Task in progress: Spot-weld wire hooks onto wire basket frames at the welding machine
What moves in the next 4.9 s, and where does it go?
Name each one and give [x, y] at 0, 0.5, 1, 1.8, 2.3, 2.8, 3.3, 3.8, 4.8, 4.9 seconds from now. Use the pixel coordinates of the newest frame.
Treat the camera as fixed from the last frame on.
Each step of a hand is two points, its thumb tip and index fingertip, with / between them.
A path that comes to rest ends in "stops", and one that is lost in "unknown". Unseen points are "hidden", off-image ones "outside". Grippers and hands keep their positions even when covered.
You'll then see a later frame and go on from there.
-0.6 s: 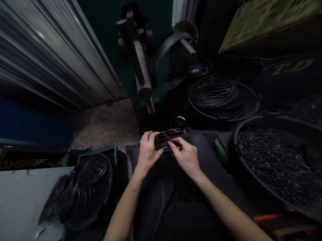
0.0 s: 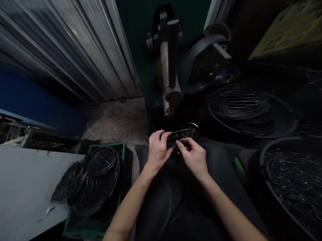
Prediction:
oval wire basket frame: [176, 139] [171, 135] [170, 127] [170, 121] [171, 120] [172, 117] [172, 124] [179, 143] [178, 141] [177, 141]
small wire hook: [177, 139] [174, 136] [174, 129] [173, 123] [173, 122] hidden hidden hidden hidden hidden
left hand: [169, 145]/[171, 133] [168, 142]/[168, 130] [167, 135]/[167, 123] [167, 128]/[167, 117] [168, 127]/[166, 116] [169, 129]/[162, 113] [159, 134]/[150, 123] [166, 152]/[164, 136] [171, 148]/[177, 135] [169, 146]/[176, 134]
right hand: [178, 141]/[178, 143] [175, 140]/[175, 139] [174, 132]/[174, 131] [174, 125]/[173, 124] [174, 125]/[173, 124] [186, 133]/[186, 127] unknown

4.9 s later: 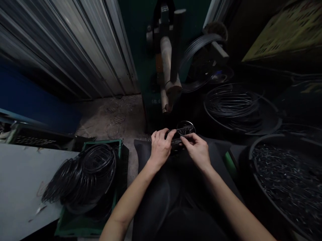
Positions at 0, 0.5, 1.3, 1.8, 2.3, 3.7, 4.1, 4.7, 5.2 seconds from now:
oval wire basket frame: [175, 137] [171, 132] [167, 123] [165, 121] [165, 115] [166, 115] [167, 115] stops
small wire hook: [181, 135] [176, 133] [172, 129] [170, 127] [169, 123] [170, 120] [170, 119] [171, 121] hidden
left hand: [167, 142]/[174, 130] [165, 138]/[171, 127] [162, 132]/[168, 122] [161, 129]/[167, 121] [161, 125]/[166, 118] [161, 123]/[165, 114] [160, 124]/[164, 114] [161, 124]/[164, 114] [163, 122]/[164, 114]
right hand: [180, 137]/[182, 138] [176, 135]/[177, 135] [172, 131]/[172, 130] [171, 129]/[171, 128] [170, 126]/[170, 125] [171, 122]/[170, 120] [171, 121]/[171, 120] [172, 122]/[171, 122] [171, 122]/[169, 122]

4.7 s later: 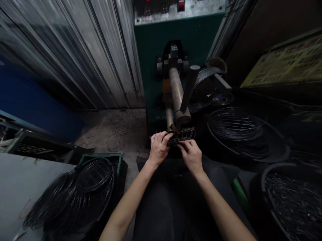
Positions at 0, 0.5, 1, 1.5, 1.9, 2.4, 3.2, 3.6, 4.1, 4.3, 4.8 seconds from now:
oval wire basket frame: [175, 137] [176, 136] [174, 138] [183, 160] [200, 183] [197, 190] [197, 192] stops
small wire hook: hidden hidden hidden hidden hidden hidden [257, 233] [241, 226] [240, 223] stops
left hand: [167, 144]/[171, 134] [169, 142]/[171, 134] [161, 148]/[155, 137] [173, 172]/[177, 165] [194, 202]/[210, 207] [206, 222]/[219, 225] [213, 233]/[221, 230] [211, 231]/[220, 227] [212, 233]/[222, 232] [212, 231]/[221, 230] [212, 231]/[221, 230]

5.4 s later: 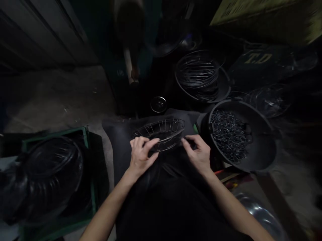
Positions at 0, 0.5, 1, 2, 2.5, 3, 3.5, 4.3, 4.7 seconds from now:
oval wire basket frame: [160, 134] [160, 131] [157, 128] [157, 129] [157, 123] [150, 116] [147, 116] [137, 109] [136, 101]
small wire hook: hidden hidden hidden hidden [188, 136] [160, 114] [155, 113] [148, 112] [145, 108]
left hand: [156, 149]/[158, 140] [149, 144]/[143, 132] [148, 141]/[144, 125] [146, 140]/[145, 122] [143, 134]/[146, 115] [141, 126]/[150, 108] [138, 124]/[147, 109] [136, 119]/[142, 107] [134, 115]/[137, 103]
right hand: [183, 140]/[184, 140] [171, 129]/[170, 130] [184, 127]/[182, 125] unknown

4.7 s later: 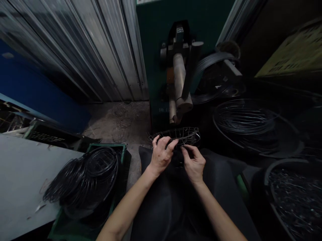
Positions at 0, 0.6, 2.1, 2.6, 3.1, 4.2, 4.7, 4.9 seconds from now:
oval wire basket frame: [175, 138] [174, 128] [174, 126] [176, 125] [175, 125] [177, 128] [185, 148] [186, 156]
small wire hook: [182, 145] [180, 136] [178, 131] [180, 131] [178, 132] hidden hidden hidden
left hand: [172, 148]/[177, 140] [172, 140]/[174, 133] [170, 134]/[173, 126] [170, 134]/[173, 125] [169, 134]/[173, 126] [167, 136]/[161, 123] [173, 158]/[168, 143] [174, 165]/[169, 147]
right hand: [183, 149]/[182, 147] [180, 140]/[180, 139] [179, 134]/[178, 133] [180, 136]/[181, 131] [180, 134]/[178, 134] [197, 152]/[198, 144] [295, 217]/outside [297, 212]/[321, 238]

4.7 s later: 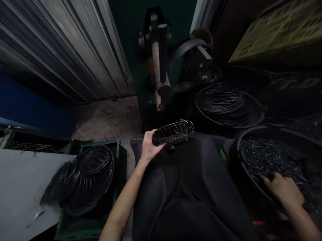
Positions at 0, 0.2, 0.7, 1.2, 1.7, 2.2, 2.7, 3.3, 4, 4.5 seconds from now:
oval wire basket frame: [172, 133] [174, 140] [178, 146] [176, 147] [181, 148] [180, 148] [170, 139] [159, 125] [158, 117] [159, 116]
small wire hook: hidden hidden hidden hidden [224, 169] [190, 146] [190, 149] [175, 132] [163, 120] [163, 119]
left hand: [163, 144]/[157, 131] [164, 149]/[158, 134] [171, 150]/[167, 135] [166, 152]/[165, 138] [170, 151]/[170, 138] [169, 152]/[170, 139] [167, 153]/[172, 147] [153, 137]/[153, 131] [149, 125]/[144, 116] [150, 123]/[145, 115]
right hand: [258, 172]/[276, 183] [259, 168]/[274, 181] [276, 164]/[287, 181] [285, 174]/[294, 185] [227, 162]/[225, 159] [190, 145]/[191, 147] [191, 149]/[191, 149] [176, 134]/[175, 134] [164, 122]/[164, 121] [164, 121]/[165, 121]

